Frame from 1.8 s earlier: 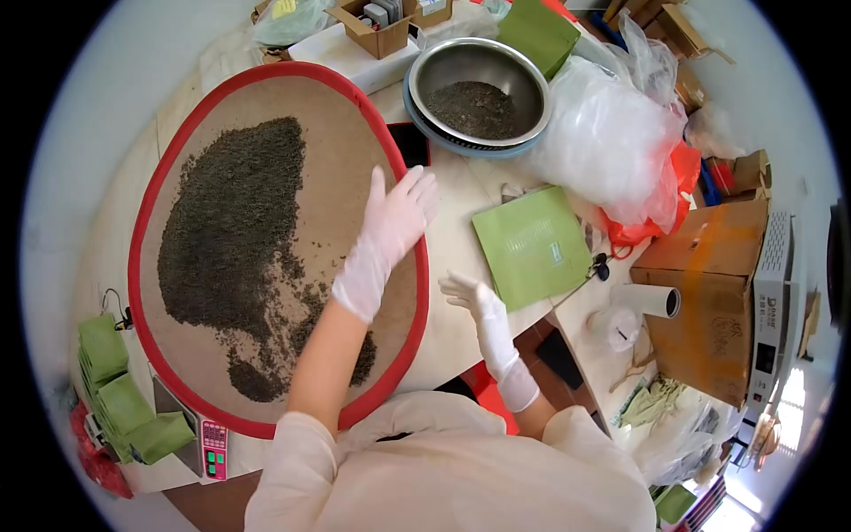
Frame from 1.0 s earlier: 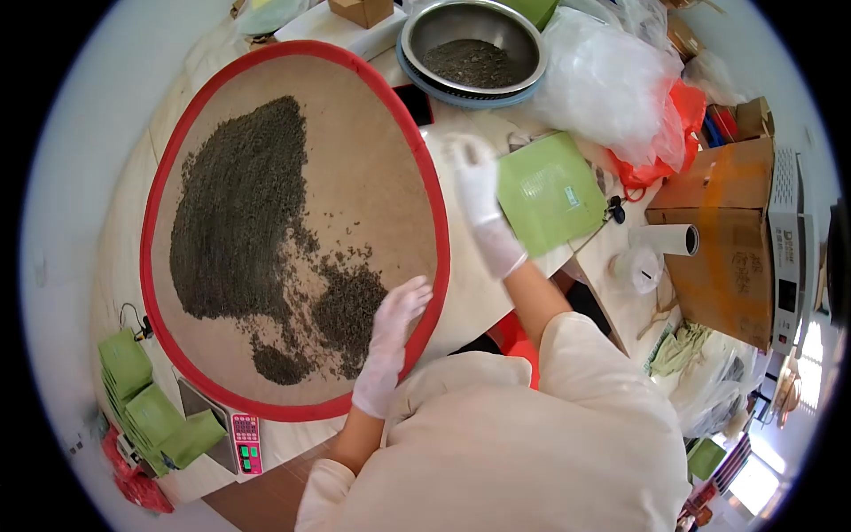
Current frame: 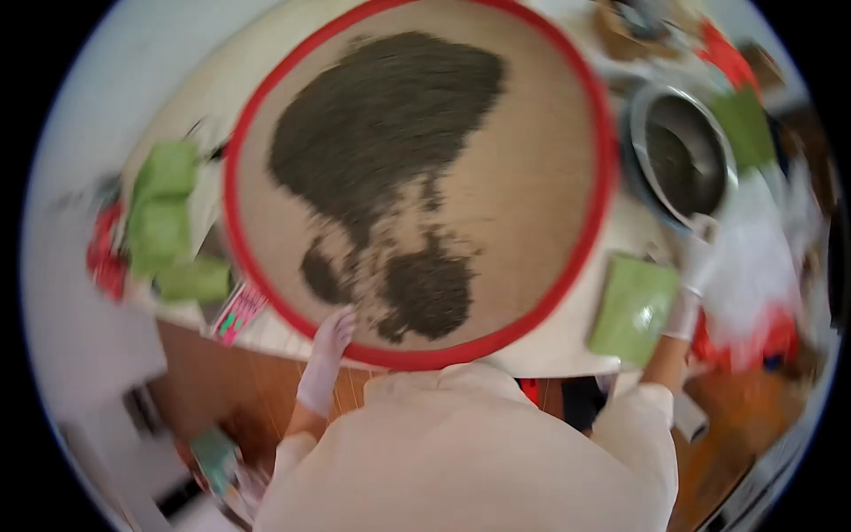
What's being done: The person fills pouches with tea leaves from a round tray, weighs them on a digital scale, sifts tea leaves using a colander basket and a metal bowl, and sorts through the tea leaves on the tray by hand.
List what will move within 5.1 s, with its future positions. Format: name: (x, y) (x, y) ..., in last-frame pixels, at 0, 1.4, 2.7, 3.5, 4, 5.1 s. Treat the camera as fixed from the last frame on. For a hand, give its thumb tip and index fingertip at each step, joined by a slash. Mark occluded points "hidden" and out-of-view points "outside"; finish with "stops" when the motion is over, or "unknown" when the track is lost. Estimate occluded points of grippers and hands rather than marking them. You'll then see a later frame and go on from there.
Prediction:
green stand-up pouch: (194, 281) (203, 270) (320, 326) (179, 275) (195, 277) (196, 276)
left hand: (338, 312)/(348, 309) (166, 282)/(172, 287) (265, 287)/(274, 288) (128, 292)/(132, 280) (155, 286)/(165, 289) (153, 283)/(162, 287)
right hand: (698, 220)/(698, 220) (412, 301)/(416, 265) (263, 327)/(272, 298) (425, 314)/(447, 294) (446, 313)/(471, 301) (397, 323)/(419, 296)

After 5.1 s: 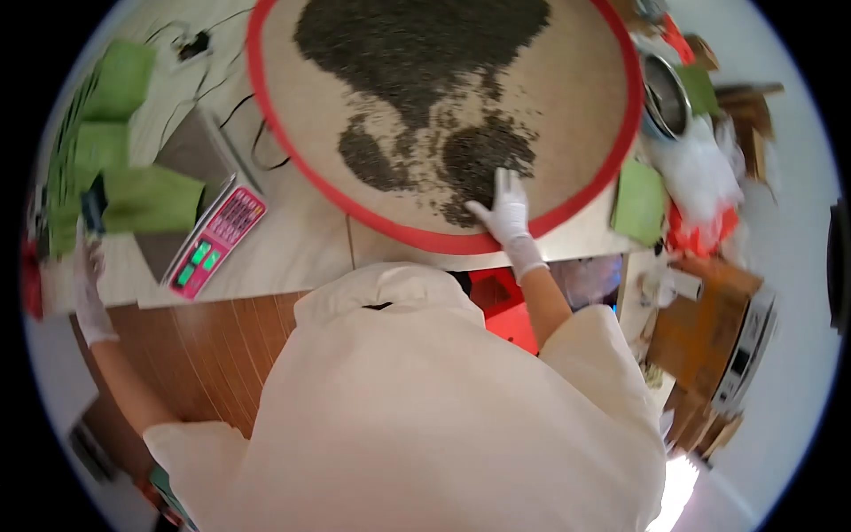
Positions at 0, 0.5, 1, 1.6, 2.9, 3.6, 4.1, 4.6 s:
green stand-up pouch: (146, 201) (143, 202) (233, 176) (273, 189) (142, 188) stops
left hand: (86, 215)/(96, 227) (90, 222)/(99, 233) (146, 150)/(144, 155) (170, 153)/(172, 174) (74, 238)/(95, 250) (108, 286)/(114, 283) (248, 279)/(259, 280) (284, 311)/(295, 312)
right hand: (472, 203)/(504, 168) (507, 172)/(508, 167) (509, 54)/(471, 47) (178, 189)/(208, 124) (465, 162)/(451, 171) (492, 185)/(520, 169) (508, 203)/(505, 197) (442, 217)/(443, 179)

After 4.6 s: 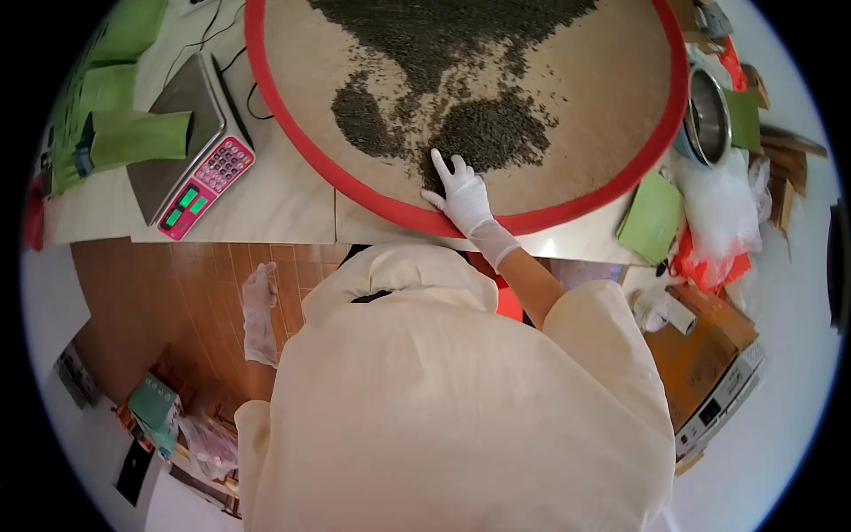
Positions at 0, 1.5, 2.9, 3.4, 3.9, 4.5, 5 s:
left hand: (259, 264)/(271, 264) (250, 312)/(250, 309) (241, 318)/(249, 318) (247, 315)/(256, 317) (204, 269)/(215, 272) (209, 275)/(217, 278) (195, 278)/(203, 282)
right hand: (430, 192)/(439, 153) (77, 96)/(87, 109) (62, 146)/(77, 140) (403, 65)/(413, 54) (418, 158)/(449, 143) (450, 128)/(451, 116) (107, 92)/(104, 77)

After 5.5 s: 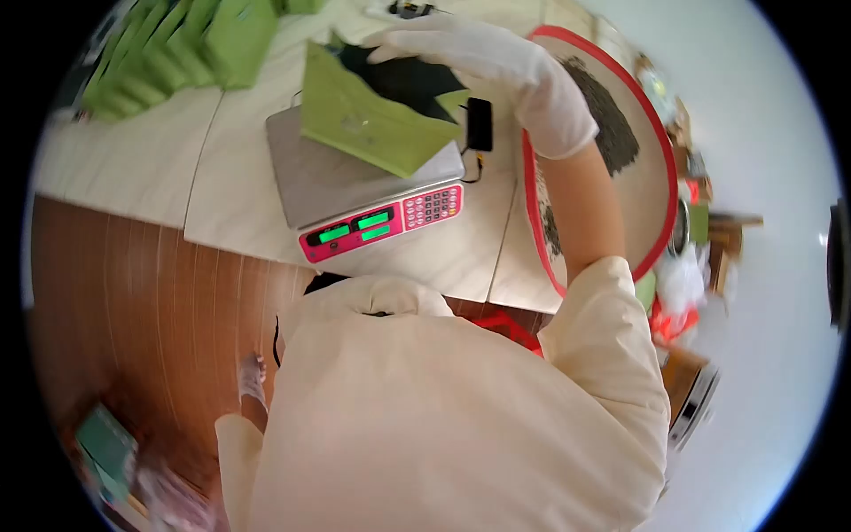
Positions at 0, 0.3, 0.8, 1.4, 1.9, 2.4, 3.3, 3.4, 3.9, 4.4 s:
left hand: (254, 351)/(258, 356) (240, 304)/(246, 311) (268, 334)/(274, 342) (278, 357)/(285, 360) (276, 341)/(284, 344) (275, 337)/(282, 340) (283, 335)/(289, 339) (282, 335)/(287, 336) (279, 317)/(285, 320) (275, 297)/(280, 300)
right hand: (418, 62)/(375, 49) (467, 8)/(438, 8) (467, 88)/(470, 90) (457, 98)/(461, 100) (464, 103)/(463, 100) (466, 88)/(469, 86) (437, 117)/(442, 115) (440, 117)/(444, 118) (490, 140)/(486, 144) (569, 232)/(567, 229)

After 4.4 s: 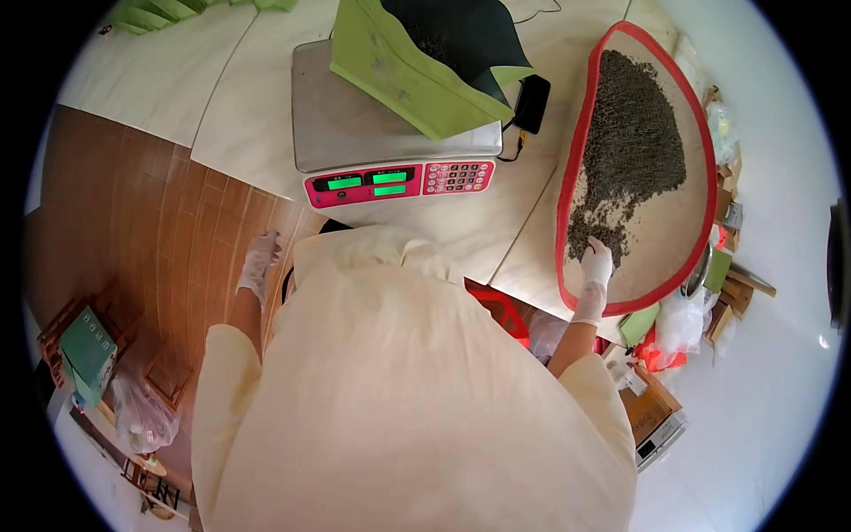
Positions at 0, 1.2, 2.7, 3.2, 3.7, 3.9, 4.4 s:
green stand-up pouch: (428, 64) outside outside stops
left hand: (273, 232)/(278, 235) (241, 303)/(246, 308) (251, 312)/(257, 310) (246, 242)/(252, 245) (489, 265)/(477, 259) (617, 308)/(621, 291) (655, 339)/(659, 319)
right hand: (592, 244)/(591, 238) outside (315, 26)/(321, 26) (573, 133)/(577, 142) (647, 317)/(629, 292) (632, 335)/(632, 309) (674, 327)/(676, 301)

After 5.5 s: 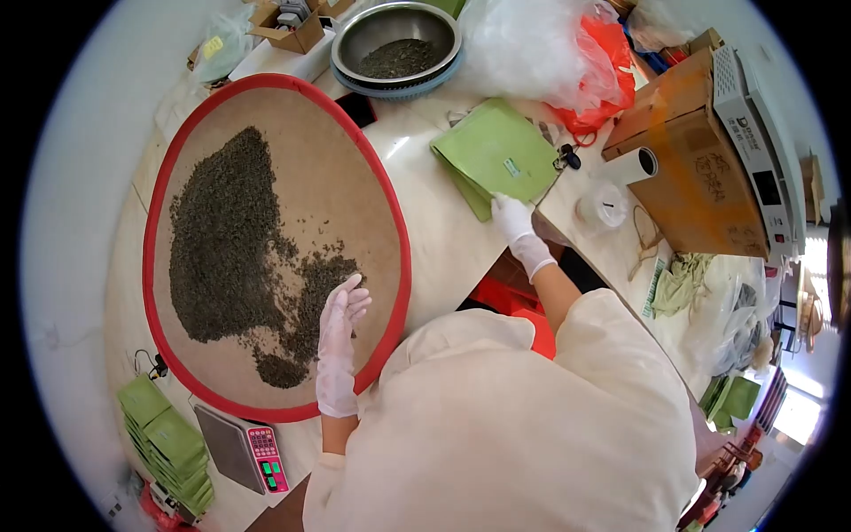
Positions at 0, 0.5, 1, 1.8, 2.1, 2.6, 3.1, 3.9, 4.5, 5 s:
green stand-up pouch: (499, 157) (362, 279) (322, 406) (274, 425) (300, 358) (315, 391) (345, 373) (339, 316) (265, 367) (225, 401)
left hand: (340, 291)/(353, 280) (282, 330)/(315, 304) (286, 447)/(295, 439) (313, 479)/(312, 473) (363, 448)/(356, 443) (268, 472)/(227, 471) (289, 462)/(264, 456) (362, 396)/(308, 392) (268, 422)/(245, 387) (225, 454)/(217, 444)
right hand: (488, 203)/(490, 194) (494, 258)/(474, 267) (316, 349)/(285, 338) (327, 464)/(287, 441) (330, 434)/(305, 393) (377, 412)/(362, 376) (367, 405)/(353, 375) (323, 368)/(312, 350) (293, 409)/(283, 409) (319, 251)/(313, 227)

